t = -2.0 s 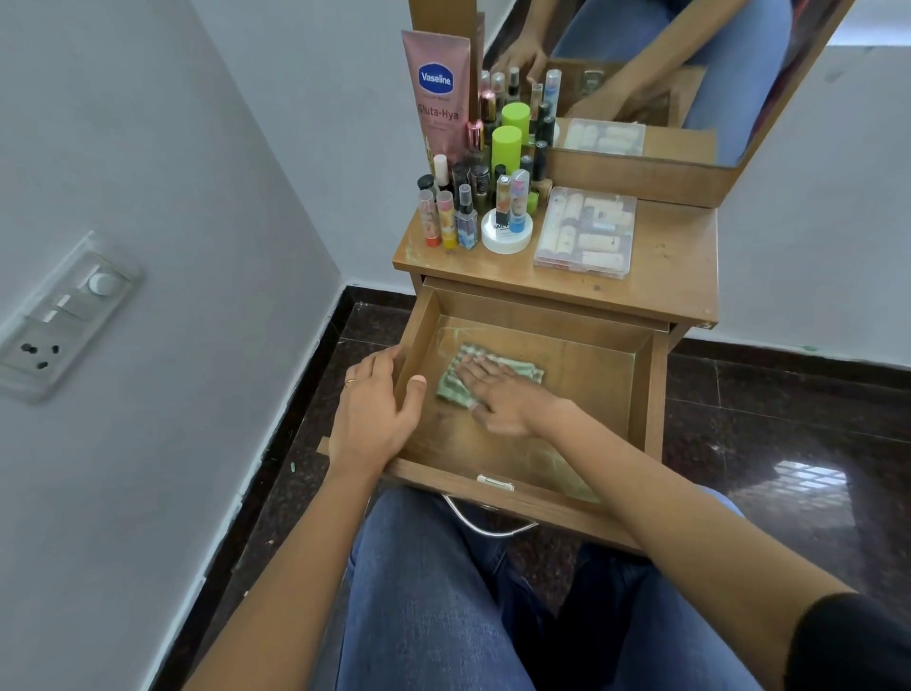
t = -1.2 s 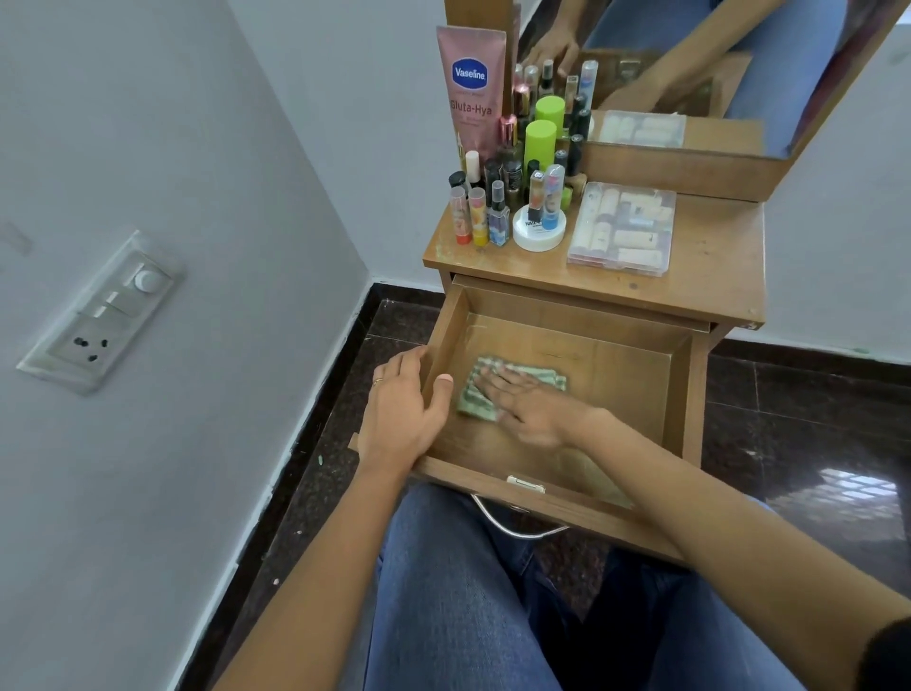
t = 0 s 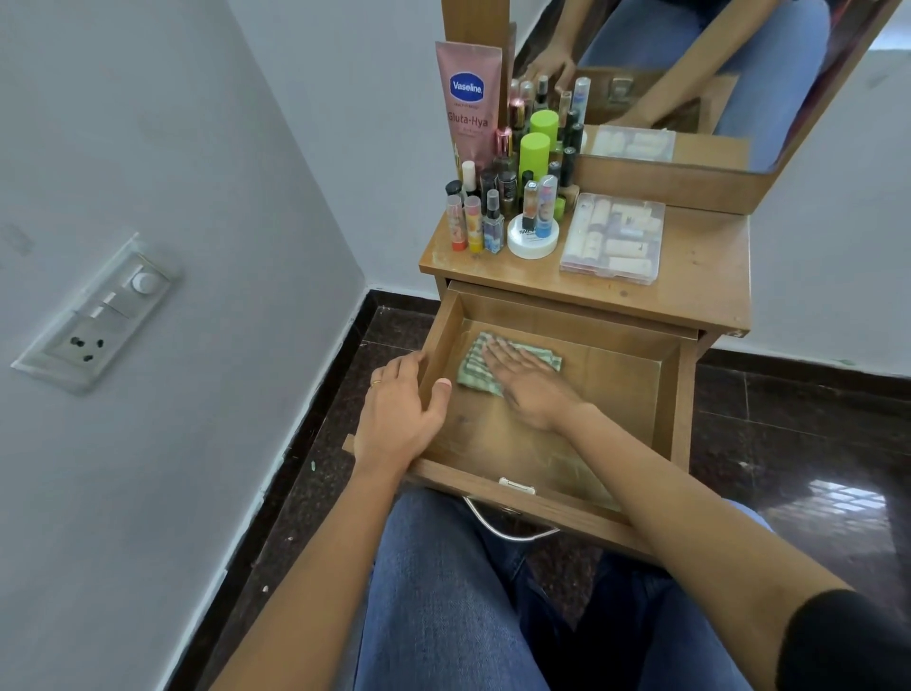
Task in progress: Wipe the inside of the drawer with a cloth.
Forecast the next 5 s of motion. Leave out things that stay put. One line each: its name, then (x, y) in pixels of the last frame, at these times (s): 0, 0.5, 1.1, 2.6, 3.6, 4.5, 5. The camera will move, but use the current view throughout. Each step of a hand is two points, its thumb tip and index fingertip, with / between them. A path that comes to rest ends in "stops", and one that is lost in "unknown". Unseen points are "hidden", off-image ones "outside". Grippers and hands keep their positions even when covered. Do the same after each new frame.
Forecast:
green striped cloth: (507, 365) (491, 348) (499, 346) (484, 381) (463, 410) (464, 409) (519, 425)
left hand: (442, 378)/(422, 349) (443, 376)/(422, 348) (435, 373)/(416, 346) (408, 371)/(389, 351) (402, 367)/(401, 367) (404, 374)/(404, 366) (402, 374)/(402, 365)
right hand: (505, 376)/(487, 338) (489, 368)/(462, 327) (499, 362)/(473, 322) (480, 409)/(449, 365) (478, 444)/(417, 430) (480, 445)/(417, 434) (551, 460)/(475, 455)

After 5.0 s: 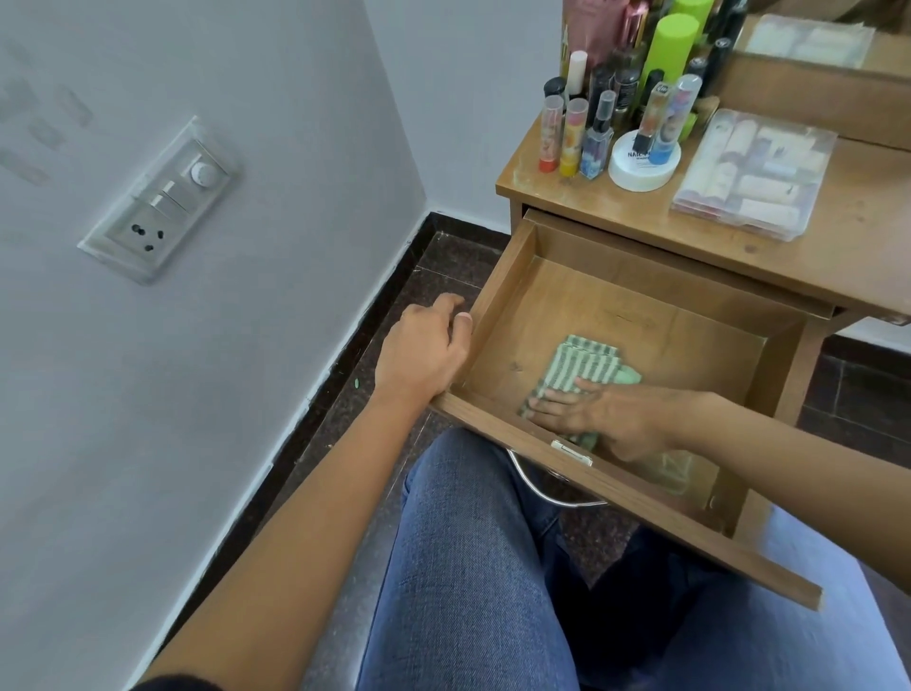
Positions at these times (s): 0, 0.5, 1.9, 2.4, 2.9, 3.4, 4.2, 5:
green striped cloth: (581, 385) (522, 356) (593, 393) (528, 359) (537, 339) (558, 320) (548, 342) (559, 293)
left hand: (461, 310)/(461, 299) (462, 310)/(461, 298) (461, 311)/(461, 300) (463, 310)/(456, 300) (463, 315)/(459, 301) (464, 312)/(461, 296) (463, 309)/(455, 281) (466, 310)/(461, 286)
right hand: (610, 427)/(527, 408) (531, 390)/(466, 372) (621, 432)/(536, 414) (534, 400)/(473, 378) (556, 367)/(485, 341) (553, 345)/(509, 307) (534, 351)/(502, 308) (529, 308)/(537, 264)

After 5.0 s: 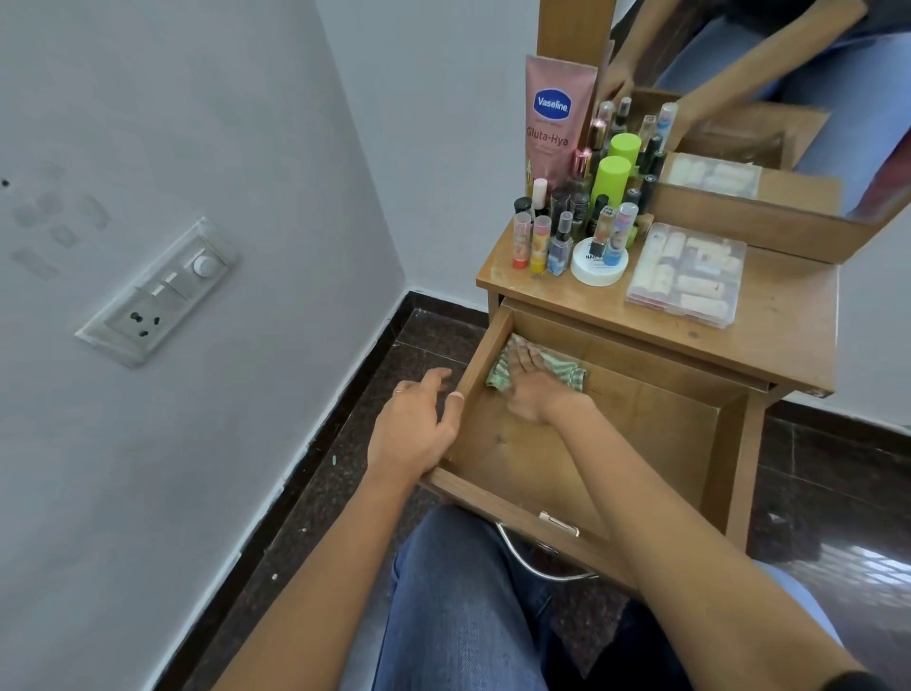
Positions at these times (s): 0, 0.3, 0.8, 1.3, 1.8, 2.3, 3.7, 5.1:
green striped cloth: (535, 370) (537, 366) (627, 402) (554, 370) (517, 429) (556, 414) (531, 449) (605, 393)
right hand: (509, 384)/(514, 344) (505, 377)/(513, 341) (594, 410)/(600, 372) (526, 385)/(525, 346) (498, 449)/(474, 412) (545, 430)/(521, 394) (535, 479)/(488, 467) (600, 408)/(580, 359)

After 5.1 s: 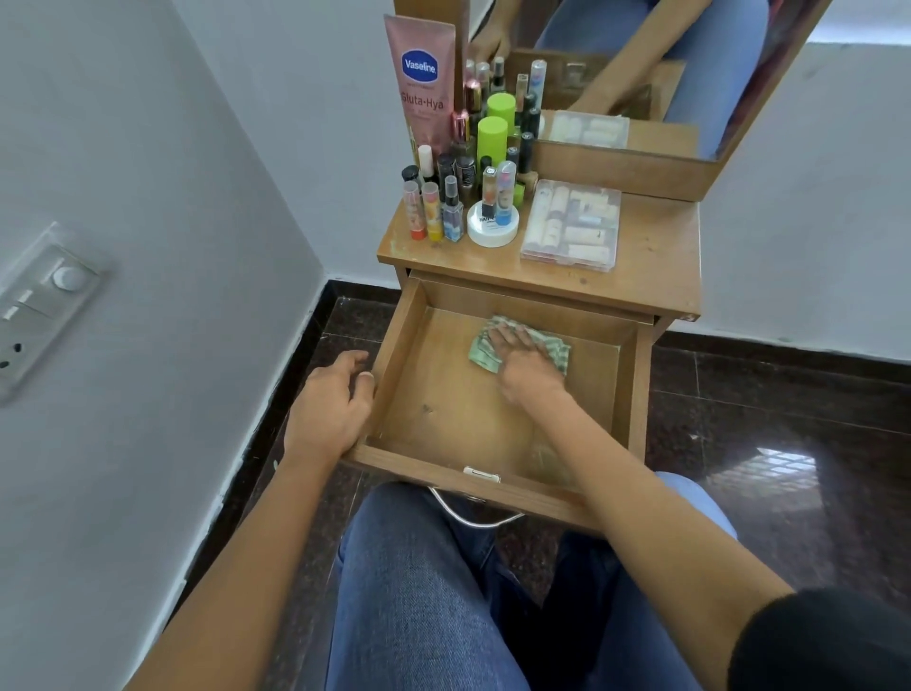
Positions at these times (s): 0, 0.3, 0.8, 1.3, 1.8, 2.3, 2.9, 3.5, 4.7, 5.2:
green striped cloth: (520, 349) (569, 370) (485, 341) (575, 368) (522, 393) (518, 399) (555, 371) (583, 375) (586, 372) (582, 387)
left hand: (362, 371)/(363, 351) (363, 370)/(362, 349) (364, 372)/(366, 352) (365, 372)/(367, 352) (370, 372)/(362, 342) (524, 389)/(515, 354) (583, 381)/(575, 340) (596, 392)/(615, 349) (610, 378)/(613, 337) (595, 395)/(613, 351)
right hand: (516, 363)/(493, 321) (550, 383)/(554, 333) (473, 363)/(466, 317) (557, 381)/(574, 338) (494, 388)/(531, 363) (622, 376)/(644, 345) (646, 361)/(628, 362) stops

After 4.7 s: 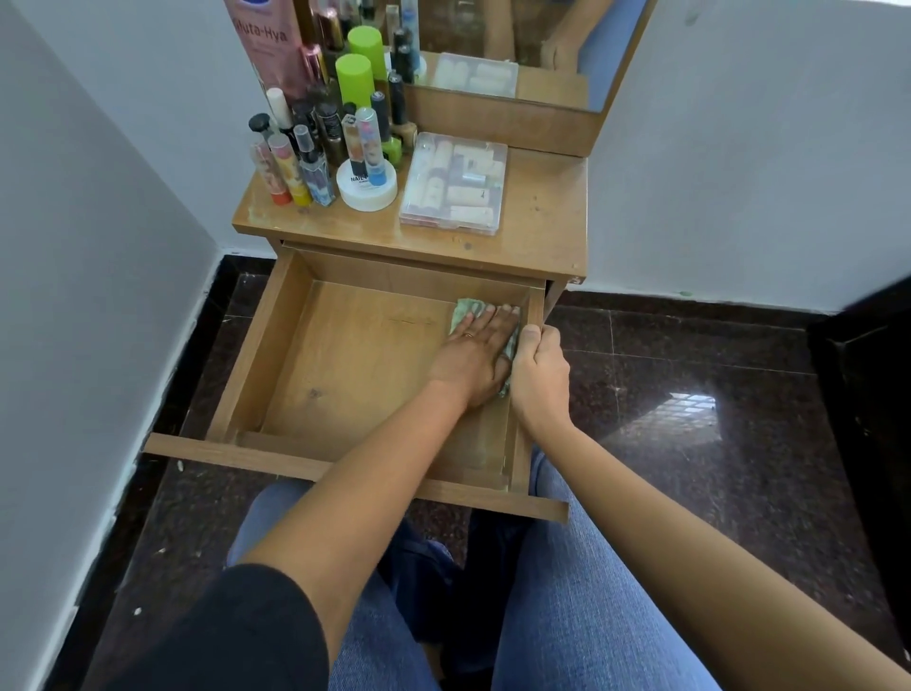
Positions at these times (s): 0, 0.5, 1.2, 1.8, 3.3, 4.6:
green striped cloth: (485, 342) (481, 358) (485, 344) (465, 389) (454, 422) (386, 409)
left hand: (509, 346)/(511, 303) (493, 365)/(511, 318) (492, 351)/(512, 297) (464, 398)/(509, 370) (449, 437)/(490, 444) (346, 418)/(416, 444)

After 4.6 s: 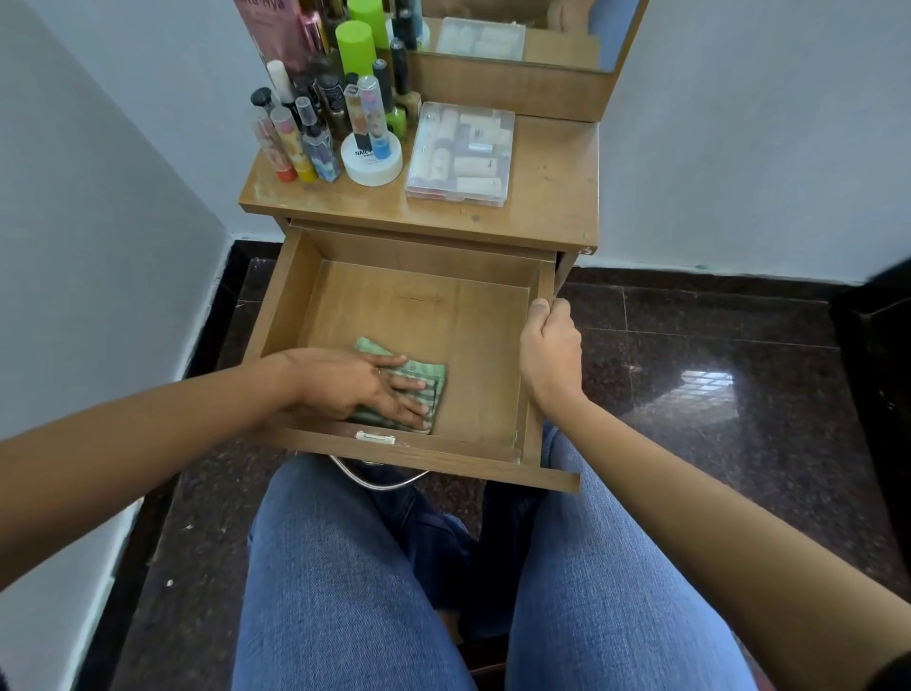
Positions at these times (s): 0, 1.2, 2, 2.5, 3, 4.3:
green striped cloth: (397, 386) (474, 400) (473, 364) (473, 400) (471, 355) (491, 316)
left hand: (358, 395)/(427, 420) (462, 415)/(512, 434) (480, 390)/(515, 368) (488, 415)/(511, 431) (493, 377)/(514, 350) (515, 311)/(516, 275)

